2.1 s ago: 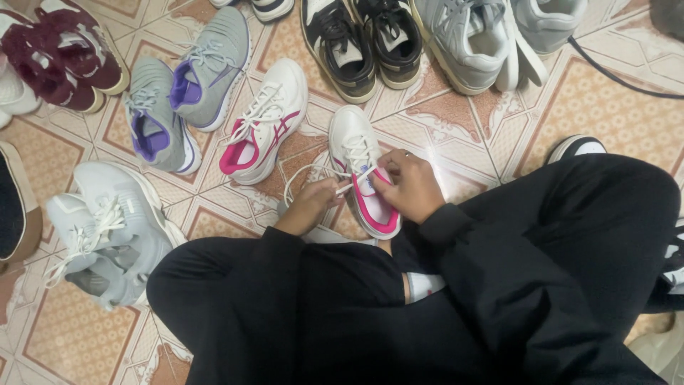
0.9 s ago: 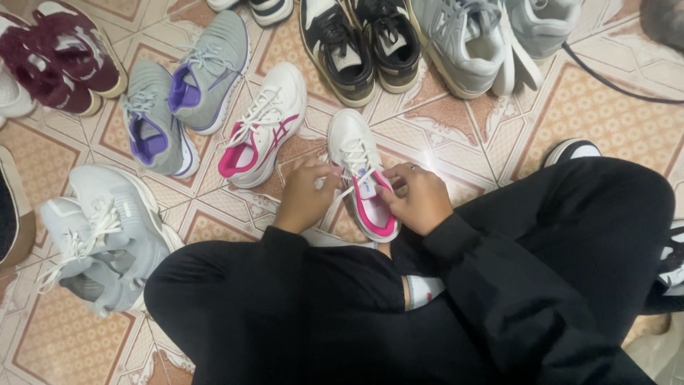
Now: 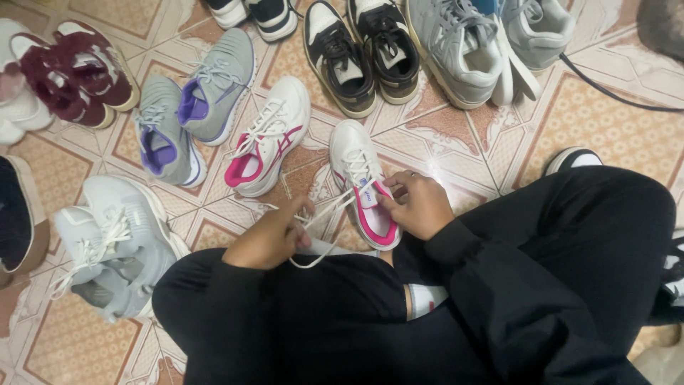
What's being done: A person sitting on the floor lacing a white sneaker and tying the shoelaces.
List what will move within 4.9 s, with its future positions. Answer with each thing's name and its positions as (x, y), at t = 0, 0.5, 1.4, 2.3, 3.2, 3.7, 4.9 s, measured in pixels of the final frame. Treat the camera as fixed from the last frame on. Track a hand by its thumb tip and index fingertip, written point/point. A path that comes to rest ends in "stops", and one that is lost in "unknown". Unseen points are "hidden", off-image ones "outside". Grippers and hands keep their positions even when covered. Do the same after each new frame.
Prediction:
white sneaker with pink lining and white laces: (361, 184) (366, 190) (368, 183) (381, 189) (423, 226) (423, 226) (365, 175)
left hand: (294, 235)/(310, 210) (270, 237)/(285, 227) (283, 231)/(285, 199) (338, 208)/(343, 195) (374, 173)/(384, 153) (391, 196)/(402, 190) (369, 190)/(369, 189)
right hand: (382, 200)/(387, 188) (383, 202)/(387, 191) (322, 216)/(322, 222) (395, 121)/(384, 140) (386, 161)/(376, 186) (384, 184)/(374, 211) (389, 188)/(392, 180)

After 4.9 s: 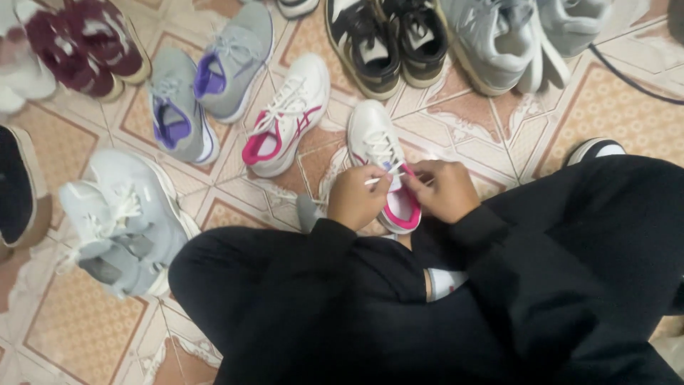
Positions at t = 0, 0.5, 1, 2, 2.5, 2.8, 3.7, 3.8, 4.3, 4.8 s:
white sneaker with pink lining and white laces: (383, 164) (370, 157) (369, 158) (371, 160) (381, 162) (382, 163) (385, 164) stops
right hand: (408, 179)/(411, 171) (406, 178)/(402, 169) (402, 178)/(400, 170) (402, 171)/(405, 166) (422, 165)/(417, 168) (438, 164)/(431, 166) (436, 156)/(429, 169) (447, 153)/(438, 167) (521, 132)/(512, 147) (589, 113)/(576, 131)

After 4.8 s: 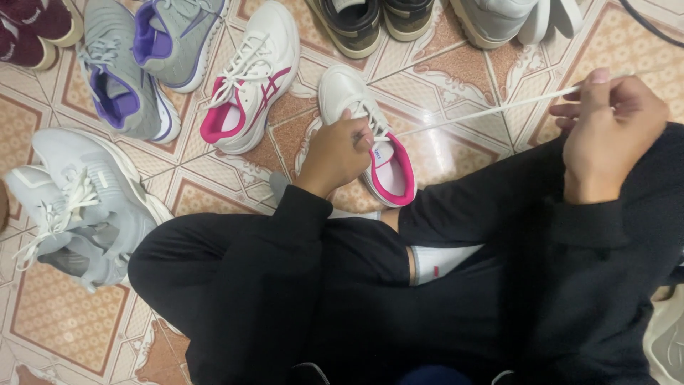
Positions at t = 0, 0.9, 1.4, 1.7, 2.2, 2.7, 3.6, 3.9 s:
left hand: (362, 145)/(364, 147) (364, 140)/(365, 138) (355, 163)/(353, 172) (341, 168)/(334, 164) (360, 167)/(350, 159) (364, 153)/(362, 146) (379, 158)/(380, 148) (372, 146)/(371, 143)
right hand: (601, 70)/(583, 92) (640, 64)/(624, 79) (564, 84)/(544, 81) (410, 133)/(400, 140) (401, 137)/(397, 138) (390, 144)/(388, 143) (381, 149)/(391, 148) (382, 162)/(383, 160)

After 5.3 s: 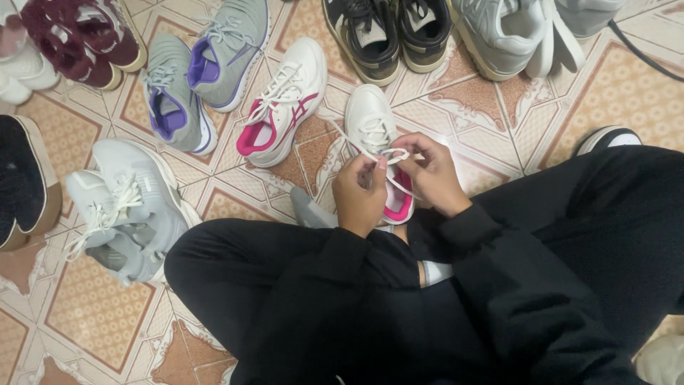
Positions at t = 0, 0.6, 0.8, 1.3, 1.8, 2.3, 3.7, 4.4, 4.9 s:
left hand: (382, 164)/(381, 165) (385, 169)/(381, 170) (384, 173)/(379, 174) (352, 174)/(353, 182) (362, 179)/(360, 174) (331, 179)/(341, 182) (388, 159)/(368, 140) (386, 159)/(379, 138) (389, 152)/(376, 135)
right hand: (394, 160)/(391, 146) (416, 133)/(413, 121) (434, 126)/(436, 113) (425, 141)/(425, 130) (411, 158)/(410, 155) (423, 171)/(419, 165) (401, 147)/(408, 124) (395, 148)/(405, 138) (397, 147)/(393, 137)

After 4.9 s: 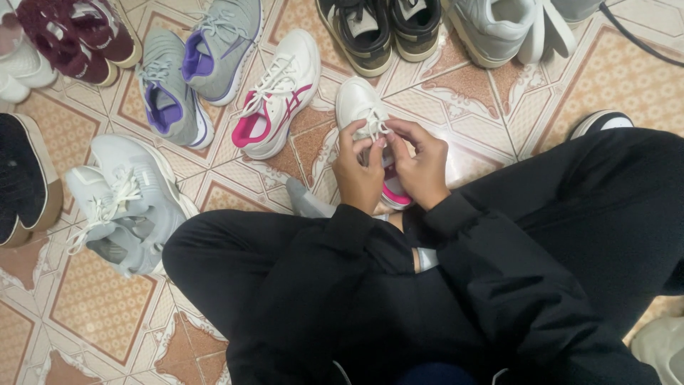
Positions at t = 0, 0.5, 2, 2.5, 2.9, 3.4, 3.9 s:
left hand: (382, 141)/(369, 124) (384, 143)/(381, 140) (379, 138)/(382, 149) (382, 138)/(380, 146) (379, 150)/(388, 144) (384, 155)/(391, 155) (381, 159)/(389, 156)
right hand: (390, 135)/(386, 124) (390, 137)/(383, 134) (393, 143)/(392, 143) (389, 152)/(388, 150) (383, 154)/(386, 144) (379, 158)/(379, 144) (383, 153)/(375, 139)

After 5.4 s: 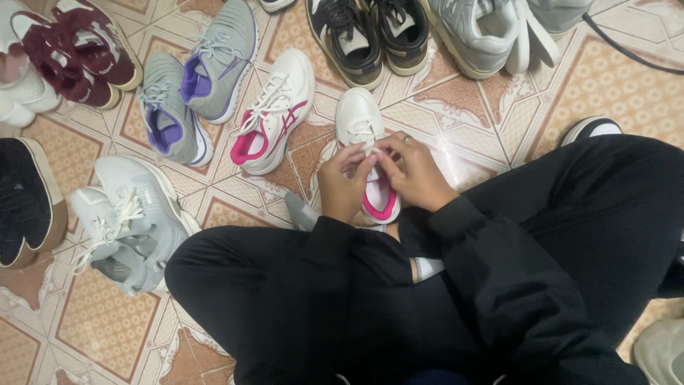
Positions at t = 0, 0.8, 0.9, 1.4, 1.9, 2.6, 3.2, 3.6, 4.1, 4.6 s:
left hand: (374, 157)/(367, 146) (372, 149)/(364, 141) (371, 148)/(367, 143) (383, 160)/(383, 158) (379, 151)/(380, 146) (373, 152)/(373, 140) (379, 159)/(380, 147) (378, 162)/(382, 152) (377, 158)/(372, 147) (371, 167)/(368, 161)
right hand: (379, 157)/(374, 150) (374, 152)/(373, 143) (375, 153)/(376, 142) (378, 156)/(375, 150) (384, 144)/(382, 131) (388, 167)/(387, 154) (379, 162)/(384, 153) (377, 162)/(375, 160) (387, 159)/(383, 152) (405, 149)/(406, 147)

